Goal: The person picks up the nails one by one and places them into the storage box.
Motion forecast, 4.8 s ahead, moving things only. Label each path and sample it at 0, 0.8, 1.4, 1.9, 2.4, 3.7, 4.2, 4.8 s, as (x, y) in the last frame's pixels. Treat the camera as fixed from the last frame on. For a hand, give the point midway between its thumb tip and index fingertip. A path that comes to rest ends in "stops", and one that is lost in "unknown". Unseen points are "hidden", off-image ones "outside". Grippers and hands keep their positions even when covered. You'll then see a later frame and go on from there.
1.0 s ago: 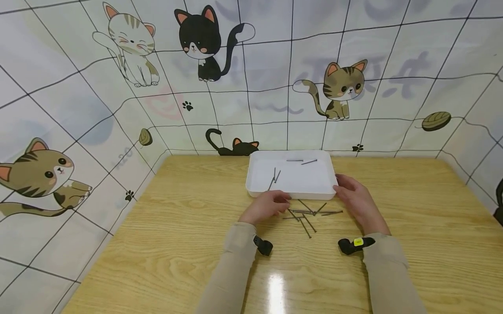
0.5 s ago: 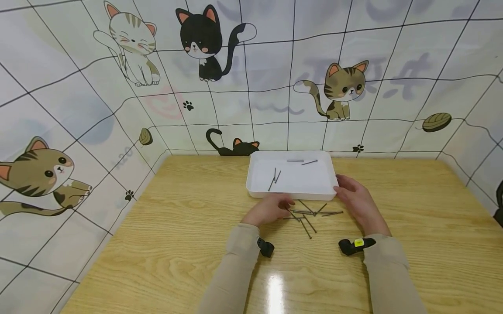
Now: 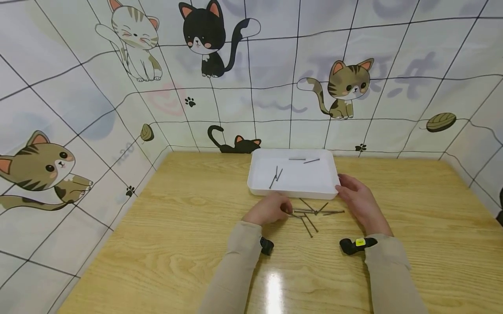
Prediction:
dark metal nail: (296, 215) (295, 211) (293, 208) (294, 203) (286, 181) hidden hidden (270, 175)
left hand: (293, 215) (291, 218) (292, 215) (295, 209) (292, 181) (274, 168) stops

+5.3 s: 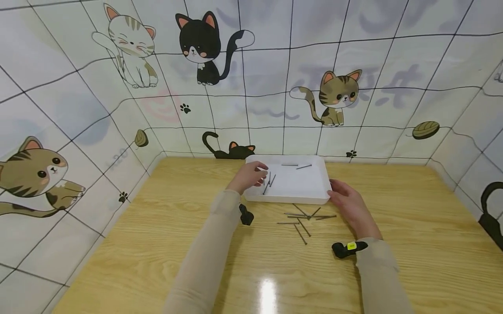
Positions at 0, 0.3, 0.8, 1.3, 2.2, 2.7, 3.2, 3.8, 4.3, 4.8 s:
dark metal nail: (294, 214) (294, 214) (294, 214) (294, 214) (294, 214) (294, 214) (298, 215) (298, 216) (297, 213) (297, 199)
left hand: (270, 171) (279, 173) (285, 187) (288, 193) (293, 204) (297, 210) (296, 219) (295, 221) (295, 216) (297, 207)

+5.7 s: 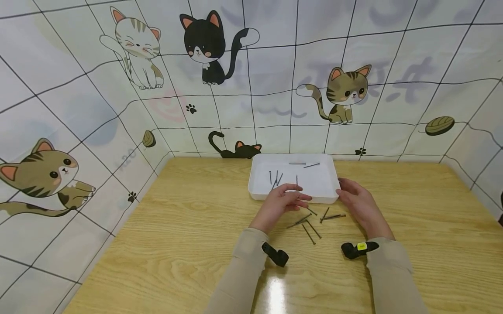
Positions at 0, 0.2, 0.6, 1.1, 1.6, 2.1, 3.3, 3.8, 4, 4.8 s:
dark metal nail: (297, 183) (290, 180) (285, 170) (287, 157) (292, 172) hidden hidden (285, 191) stops
left hand: (305, 190) (300, 189) (295, 175) (293, 155) (298, 172) (295, 180) (291, 179) (288, 177) (290, 176) (303, 179)

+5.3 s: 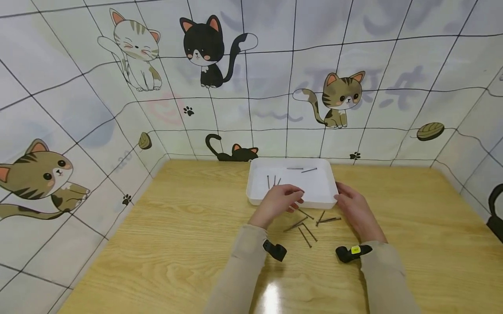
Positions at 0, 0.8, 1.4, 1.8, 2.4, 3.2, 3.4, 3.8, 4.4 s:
dark metal nail: (299, 222) (299, 222) (302, 220) (306, 222) (306, 224) (306, 217) (306, 215) (306, 211) (304, 186)
left hand: (306, 193) (305, 215) (299, 224) (303, 226) (300, 228) (299, 223) (299, 224) (306, 216) (312, 186)

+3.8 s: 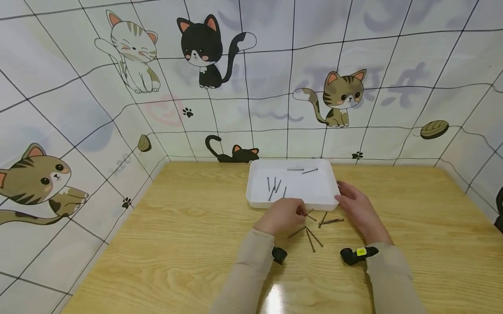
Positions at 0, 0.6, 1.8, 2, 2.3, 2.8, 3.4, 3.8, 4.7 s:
dark metal nail: (308, 213) (306, 187) (294, 168) (290, 170) hidden hidden hidden (274, 185) (274, 185)
left hand: (307, 217) (313, 187) (299, 167) (295, 169) (291, 173) (289, 176) (287, 175) (287, 172) (299, 183)

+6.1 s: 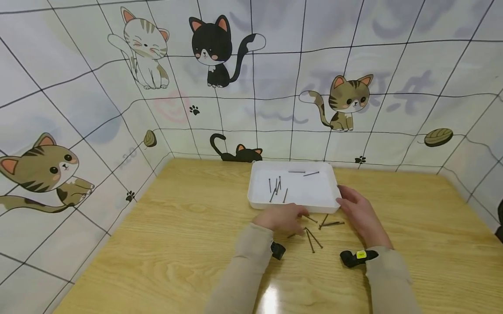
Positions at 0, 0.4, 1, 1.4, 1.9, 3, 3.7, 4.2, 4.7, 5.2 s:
dark metal nail: (296, 234) (296, 233) hidden hidden hidden (311, 207) (301, 182) (296, 176) (290, 182) (290, 186)

